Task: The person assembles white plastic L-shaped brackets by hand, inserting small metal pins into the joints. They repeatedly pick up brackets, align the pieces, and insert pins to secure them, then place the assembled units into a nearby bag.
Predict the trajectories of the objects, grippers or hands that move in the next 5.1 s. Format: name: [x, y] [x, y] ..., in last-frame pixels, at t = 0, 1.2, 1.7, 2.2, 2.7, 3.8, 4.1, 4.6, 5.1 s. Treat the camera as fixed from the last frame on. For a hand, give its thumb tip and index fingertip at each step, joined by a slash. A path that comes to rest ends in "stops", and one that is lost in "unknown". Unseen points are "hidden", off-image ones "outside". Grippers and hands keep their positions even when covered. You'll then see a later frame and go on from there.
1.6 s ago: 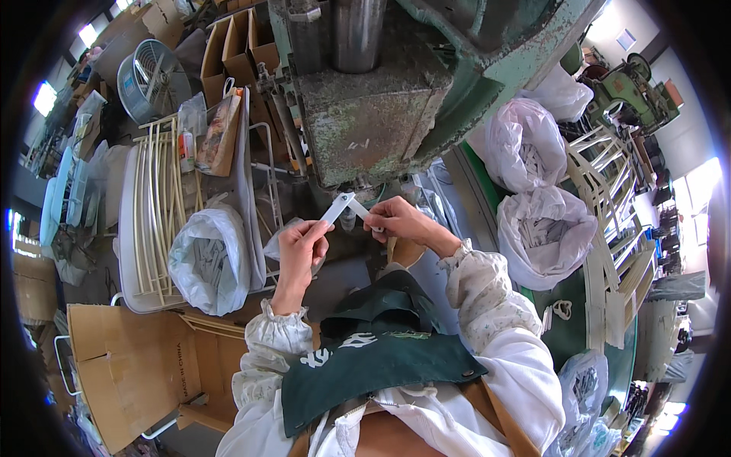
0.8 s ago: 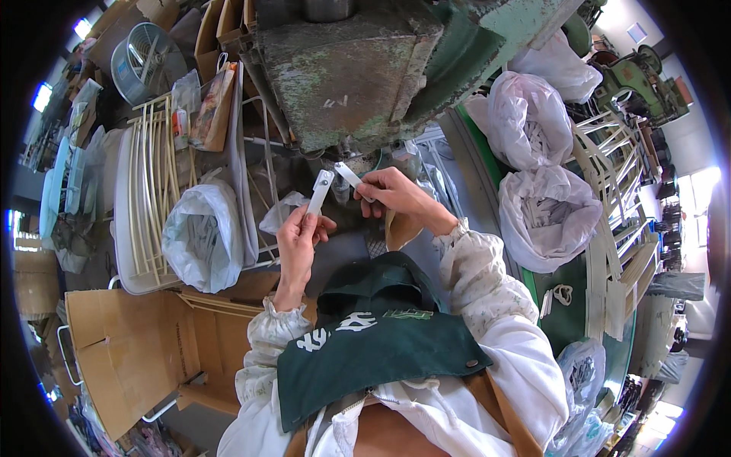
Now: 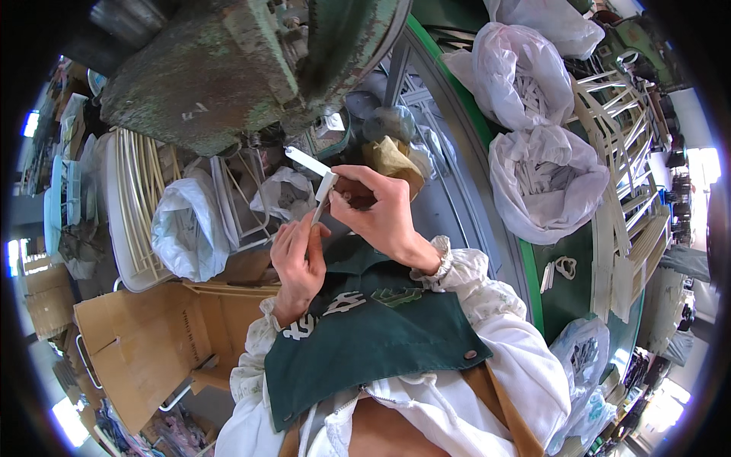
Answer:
white channel bracket piece: [323, 197] [269, 202] [254, 204] [261, 222] [266, 228] [281, 221] [293, 216] [365, 203] [365, 172]
yellow-brown paper sack: [394, 163] [394, 163] [394, 163] [394, 163] [394, 163] [394, 163] [394, 163] [394, 163] [417, 151]
left hand: [313, 226]/[315, 210] [274, 218]/[283, 217] [263, 216]/[266, 222] [267, 234]/[272, 238] [266, 242]/[272, 236] [289, 232]/[293, 222] [307, 224]/[307, 220] [375, 214]/[366, 211] [375, 184]/[368, 178]
right hand: [338, 194]/[336, 171] [338, 151]/[333, 152] [379, 175]/[376, 177] [412, 182]/[412, 185] [331, 132]/[328, 112] [322, 134]/[321, 133] [395, 138]/[392, 136] [408, 214]/[409, 214] [380, 188]/[384, 183]

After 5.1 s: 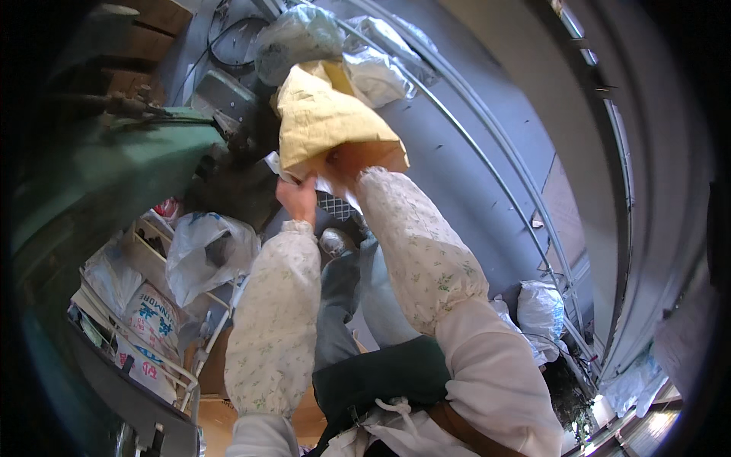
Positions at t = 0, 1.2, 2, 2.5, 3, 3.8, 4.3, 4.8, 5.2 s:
white channel bracket piece: [276, 166] [258, 169] [324, 164] [327, 157] [333, 186] [344, 188] [336, 195] [317, 152] [293, 287]
yellow-brown paper sack: [331, 126] [332, 130] [345, 119] [338, 139] [338, 158] [322, 153] [311, 151] [321, 147] [331, 174]
left hand: [306, 177]/[289, 172] [290, 179]/[275, 187] [344, 158]/[337, 162] [327, 165]/[324, 154] [309, 186]/[312, 181] [315, 185]/[324, 176] [311, 190]/[318, 180] [306, 166]/[306, 163] [321, 286]/[323, 285]
right hand: [321, 167]/[324, 152] [360, 112]/[359, 109] [366, 137]/[363, 133] [341, 143]/[339, 138] [373, 175]/[375, 174] [349, 194]/[352, 194] [343, 196]/[346, 197] [373, 152]/[372, 157] [385, 280]/[367, 280]

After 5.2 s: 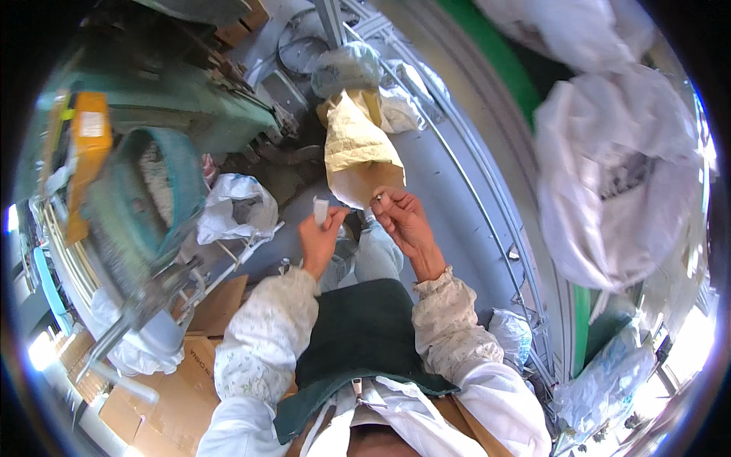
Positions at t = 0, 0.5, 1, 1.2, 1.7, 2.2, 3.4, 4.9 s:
white channel bracket piece: [321, 211] [245, 353] [188, 391] [152, 374] [115, 345] [121, 373] [110, 355] [111, 356]
flat white bracket strip: hidden [121, 369] [121, 369] [121, 369] [121, 369] [121, 369] [133, 351] [125, 364]
left hand: [339, 214]/[340, 215] [274, 353]/[268, 373] [196, 396]/[195, 383] [164, 387]/[161, 371] [123, 355]/[127, 336] [133, 389]/[124, 361] [112, 365]/[137, 367] [109, 360]/[135, 370]
right hand: [382, 194]/[372, 196] [263, 281]/[264, 282] [158, 294]/[163, 298] [200, 365]/[204, 363] [91, 330]/[90, 321] [94, 327]/[93, 303] [133, 360]/[154, 350] [129, 372]/[161, 373]

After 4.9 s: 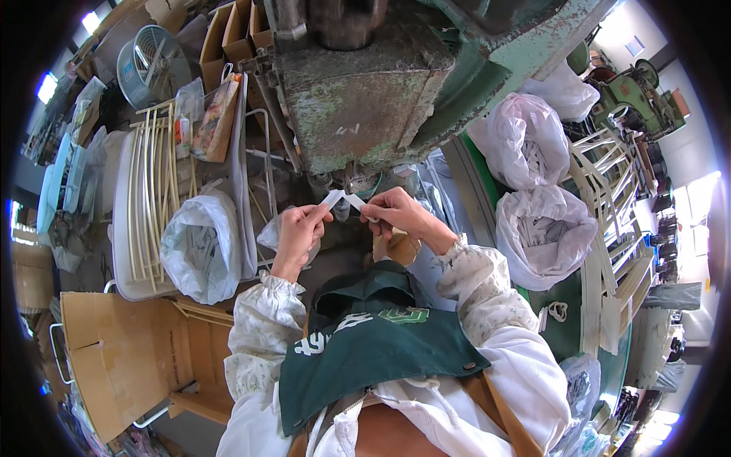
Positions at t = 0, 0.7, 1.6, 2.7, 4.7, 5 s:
white channel bracket piece: [329, 203] [393, 203] hidden hidden hidden hidden
flat white bracket strip: [360, 206] [427, 208] hidden hidden hidden hidden
left hand: [326, 204]/[330, 221] [346, 250]/[358, 249] [487, 261]/[476, 252] [502, 225]/[502, 228] [187, 278]/[190, 269] [224, 272]/[200, 263]
right hand: [363, 208]/[366, 223] [435, 226]/[429, 230] [508, 242]/[522, 226] [531, 237]/[524, 223] [382, 184]/[381, 179] [382, 182]/[382, 176]

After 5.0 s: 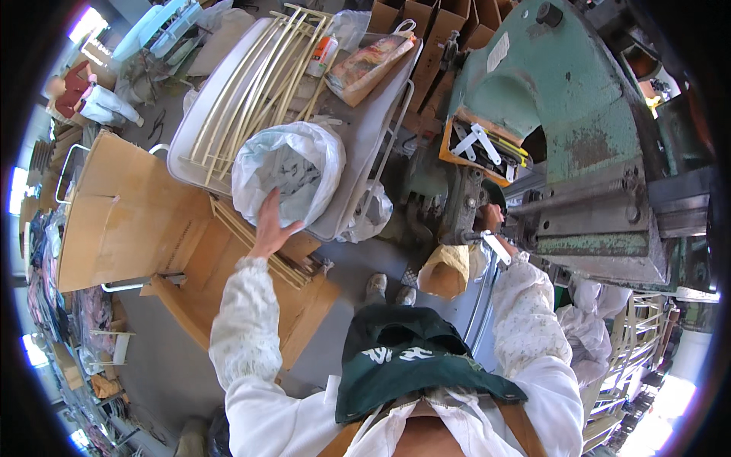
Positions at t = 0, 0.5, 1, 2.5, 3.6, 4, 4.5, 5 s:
bunch of flat white strips: hidden hidden hidden hidden [496, 283] [496, 253] stops
bunch of white channel pieces: hidden hidden hidden [433, 287] [427, 310] [442, 237] [446, 236] [442, 230]
white channel bracket piece: hidden hidden hidden [437, 292] [456, 297] [470, 236] stops
left hand: [294, 216]/[275, 193] [297, 204]/[298, 192] [259, 159]/[246, 153] [445, 279]/[452, 271] [447, 296]/[445, 303] [467, 237]/[464, 242] [473, 239]/[468, 246] [469, 233]/[464, 238]
right hand: [479, 222]/[481, 217] [475, 226]/[478, 216] [459, 214]/[462, 205] [475, 231]/[475, 226] [479, 286]/[476, 284] [481, 255]/[477, 263] stops

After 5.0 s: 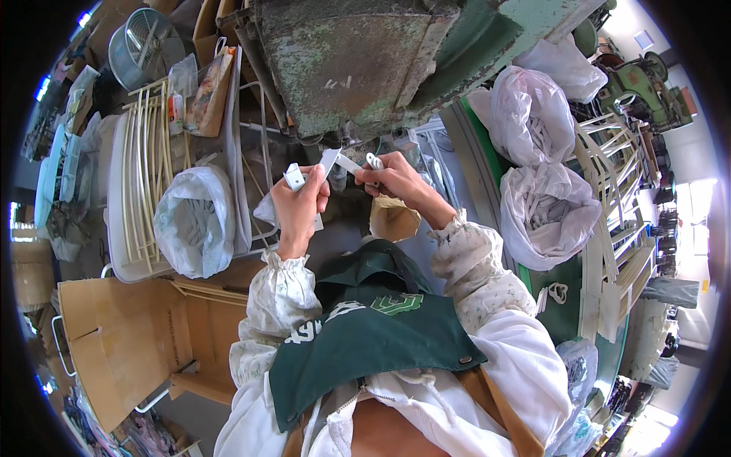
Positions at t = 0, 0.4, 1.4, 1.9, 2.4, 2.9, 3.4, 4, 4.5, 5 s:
bunch of flat white strips: [375, 163] [374, 162] [379, 167] [403, 170] [400, 160] [398, 153] [396, 145] hidden hidden hidden
flat white bracket strip: [351, 166] [351, 166] [355, 169] [371, 162] hidden hidden hidden hidden hidden hidden
bunch of white channel pieces: [296, 181] [297, 183] [289, 188] [288, 187] [345, 280] [315, 216] [312, 181] [325, 227] [324, 225] [328, 217]
left hand: [320, 166]/[323, 173] [321, 170]/[326, 177] [315, 178]/[317, 184] [312, 177]/[321, 184] [357, 291]/[360, 286] [324, 197]/[330, 193] [335, 169]/[333, 179] [323, 217]/[327, 206] [326, 219]/[335, 207] [332, 209]/[341, 199]
right hand: [359, 172]/[364, 183] [358, 173]/[363, 184] [362, 175]/[367, 188] [381, 175]/[379, 185] [511, 153]/[520, 142] [352, 159]/[354, 159] [375, 152]/[372, 148] [354, 148]/[351, 131] [357, 140]/[355, 123] [341, 155]/[342, 148]

